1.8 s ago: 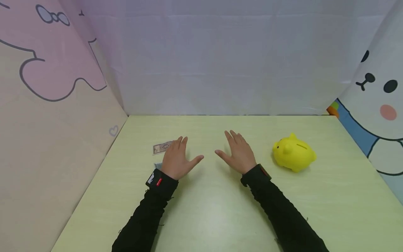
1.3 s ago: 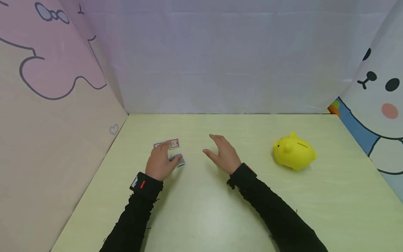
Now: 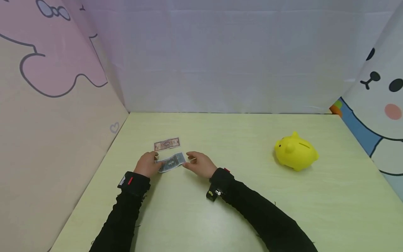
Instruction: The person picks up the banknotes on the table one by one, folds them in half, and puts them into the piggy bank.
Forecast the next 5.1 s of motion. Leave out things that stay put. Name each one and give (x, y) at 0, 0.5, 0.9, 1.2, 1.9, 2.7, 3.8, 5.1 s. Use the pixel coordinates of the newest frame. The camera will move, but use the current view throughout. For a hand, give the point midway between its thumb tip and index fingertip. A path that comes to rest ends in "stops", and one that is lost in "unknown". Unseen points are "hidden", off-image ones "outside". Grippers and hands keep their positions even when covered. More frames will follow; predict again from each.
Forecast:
blue-gray banknote: (171, 163) (173, 163) (175, 162) (178, 162) (186, 161) (199, 157) (225, 146) (228, 143)
left hand: (161, 159) (160, 159) (162, 158) (165, 156) (172, 154) (184, 151) (203, 146) (209, 144)
right hand: (184, 159) (185, 159) (186, 158) (187, 158) (192, 158) (208, 157) (234, 149) (239, 145)

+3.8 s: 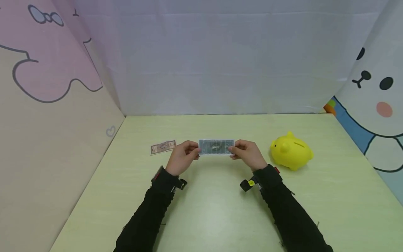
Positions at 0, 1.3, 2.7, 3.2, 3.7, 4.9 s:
blue-gray banknote: (216, 148) (222, 144) (224, 146) (224, 147) (221, 148) (219, 149)
left hand: (199, 148) (204, 145) (213, 146) (214, 148) stops

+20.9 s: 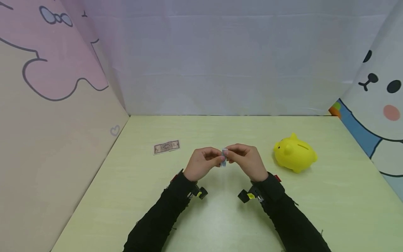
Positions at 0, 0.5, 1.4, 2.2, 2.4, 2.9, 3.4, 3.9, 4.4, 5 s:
yellow piggy bank: (295, 154) (295, 154) (295, 154) (295, 154) (295, 154) (285, 156) (271, 157) (258, 160) (243, 163) (229, 167)
right hand: (224, 152) (241, 144) (294, 137) (296, 147) (295, 147) (286, 149) (271, 153) (258, 156) (242, 160) (228, 165)

